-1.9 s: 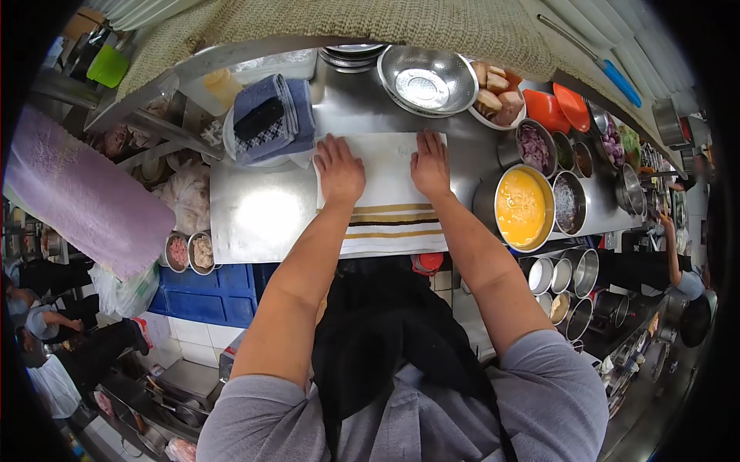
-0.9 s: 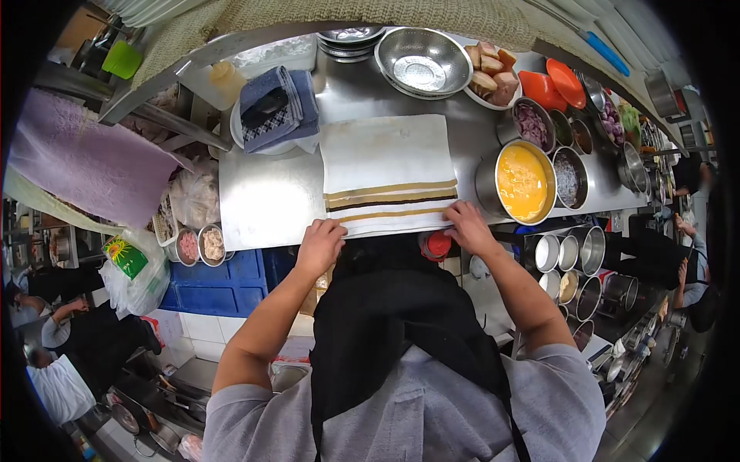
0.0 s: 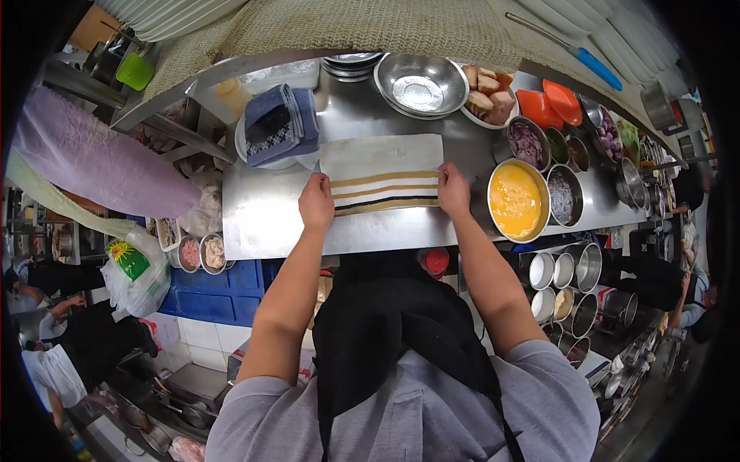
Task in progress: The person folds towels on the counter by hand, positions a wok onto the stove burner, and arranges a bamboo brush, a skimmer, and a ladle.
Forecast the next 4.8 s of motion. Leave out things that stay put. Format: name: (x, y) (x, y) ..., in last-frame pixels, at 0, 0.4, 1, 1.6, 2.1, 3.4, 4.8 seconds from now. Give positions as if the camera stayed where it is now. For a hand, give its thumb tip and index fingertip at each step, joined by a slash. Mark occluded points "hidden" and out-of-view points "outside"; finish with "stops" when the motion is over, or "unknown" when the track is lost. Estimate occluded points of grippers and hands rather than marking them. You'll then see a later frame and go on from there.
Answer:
white striped towel: (383, 177) (383, 174) (383, 174) (383, 172) (389, 172) (384, 192) (385, 192)
left hand: (327, 182)/(326, 182) (329, 181)/(326, 176) (328, 183)/(321, 174) (357, 208)/(349, 186) (338, 147)/(336, 140) (321, 216)/(327, 209) (333, 189)/(324, 179)
right hand: (442, 176)/(441, 172) (441, 178)/(442, 170) (443, 177)/(446, 164) (433, 190)/(428, 169) (435, 138)/(433, 130) (453, 203)/(445, 198) (438, 184)/(447, 174)

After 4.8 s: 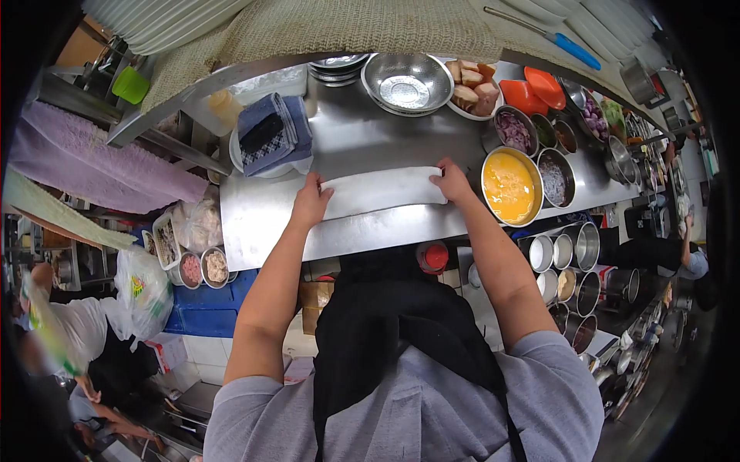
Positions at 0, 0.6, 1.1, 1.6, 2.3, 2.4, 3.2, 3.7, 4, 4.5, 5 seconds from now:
white striped towel: (382, 191) (356, 189) (368, 198) (439, 257) (523, 375) (524, 384) (524, 429) outside outside outside outside
left hand: (331, 192)/(321, 182) (288, 176)/(282, 171) (262, 162)/(264, 157) (437, 246)/(434, 238) (531, 373)/(529, 365) (534, 379)/(531, 373) (514, 426)/(532, 427) outside outside outside outside
right hand: (432, 178)/(440, 168) (425, 176)/(428, 177) (482, 199)/(483, 197) (454, 241)/(452, 239) (529, 371)/(530, 366) (527, 386)/(532, 377) (522, 435)/(534, 435) outside outside outside outside

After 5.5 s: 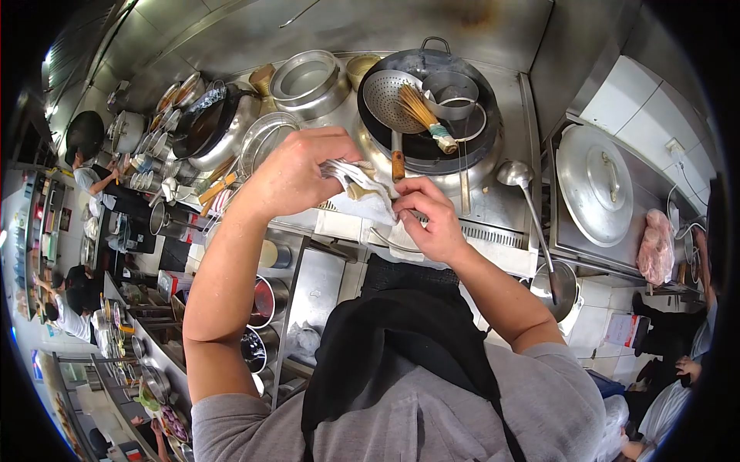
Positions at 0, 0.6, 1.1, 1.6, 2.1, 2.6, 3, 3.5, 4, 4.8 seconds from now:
white striped towel: (362, 189) (364, 187) (355, 192) (364, 200) (378, 210) (377, 207) (389, 236) (379, 257) (337, 226) (324, 223)
left hand: (328, 180)/(348, 161) (331, 174)/(350, 153) (319, 181)/(338, 167) (331, 189)/(352, 174) (349, 198)/(370, 183) (349, 195)/(371, 182) (365, 229)/(385, 223) (359, 270)/(373, 267) (335, 207)/(328, 182) (318, 212)/(306, 190)
right hand: (404, 213)/(401, 210) (405, 221)/(398, 216) (405, 211)/(392, 198) (401, 215)/(402, 206) (403, 223)/(406, 200) (404, 242)/(398, 217) (386, 255)/(381, 231) (404, 252)/(389, 243) (392, 250)/(380, 240) (345, 261)/(347, 237)

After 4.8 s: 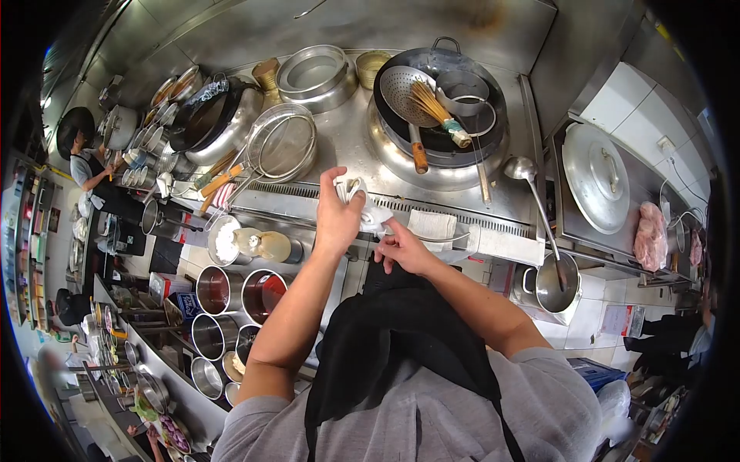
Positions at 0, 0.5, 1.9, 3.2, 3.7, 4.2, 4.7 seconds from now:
white striped towel: (363, 206) (381, 236) (394, 207) (405, 220) (398, 213) (404, 234) (398, 208)
left hand: (358, 194)/(344, 172) (378, 234)/(366, 204) (371, 196)/(398, 183) (390, 215)/(420, 206) (383, 209)/(410, 196) (396, 225)/(423, 216) (381, 204)/(405, 191)
right hand: (378, 248)/(377, 224) (377, 250)/(377, 249) (425, 217)/(421, 214) (408, 219)/(407, 214) (405, 222)/(404, 213) (404, 228)/(401, 222) (402, 218)/(401, 207)

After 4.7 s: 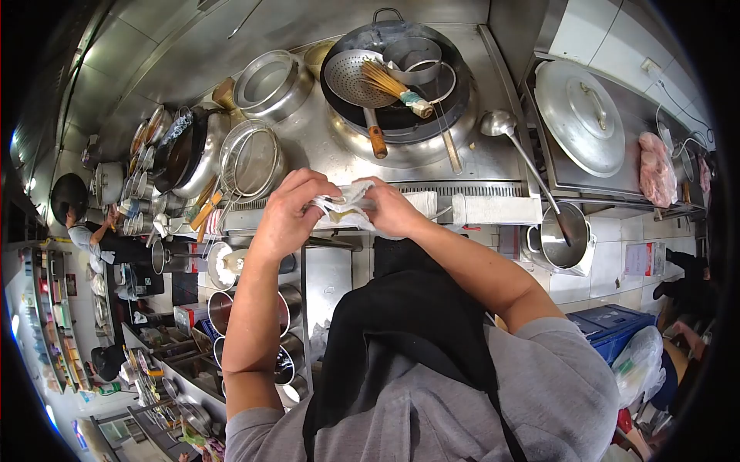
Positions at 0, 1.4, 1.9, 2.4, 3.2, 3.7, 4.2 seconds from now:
white striped towel: (346, 208) (347, 222) (327, 198) (347, 205) (334, 208) (325, 224) (314, 216)
left hand: (317, 213)/(334, 195) (320, 220)/(327, 199) (301, 193)/(297, 180) (313, 196)/(323, 197) (320, 193)/(308, 181) (317, 222)/(321, 218) (279, 202)/(336, 177)
right hand: (360, 214)/(359, 202) (406, 243)/(385, 218) (361, 179)/(346, 179) (363, 181)/(360, 182) (332, 177)/(320, 186) (336, 187)/(321, 197) (307, 172)/(301, 177)

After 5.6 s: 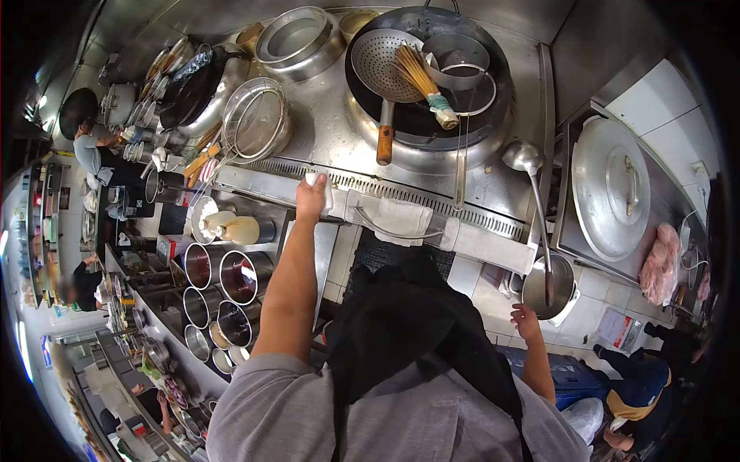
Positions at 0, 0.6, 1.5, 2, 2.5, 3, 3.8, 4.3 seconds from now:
white striped towel: (321, 192) (351, 200) (347, 205) stops
bamboo wok brush: (425, 88) (425, 88) (425, 88) (426, 84) (382, 80) (510, 170) (500, 173) (527, 201)
long steel ladle: (540, 214) (539, 213) (510, 205) stops
metal ring mold: (456, 61) (456, 61) (456, 61) (456, 61) (456, 61) (451, 66) (315, 148) (318, 125)
left hand: (324, 174)/(320, 178) (358, 200)/(346, 184) (368, 116)/(372, 97) (448, 104)/(418, 94) (392, 99)/(388, 90) (435, 90)/(439, 79) (322, 164)/(322, 159) (388, 134)/(405, 127)
right hand: (515, 312)/(514, 306) (541, 298)/(555, 284) (479, 294)/(496, 285) (496, 272)/(502, 266) (488, 209)/(487, 201) (493, 217)/(502, 205) (489, 215)/(496, 207) (505, 240)/(513, 235)

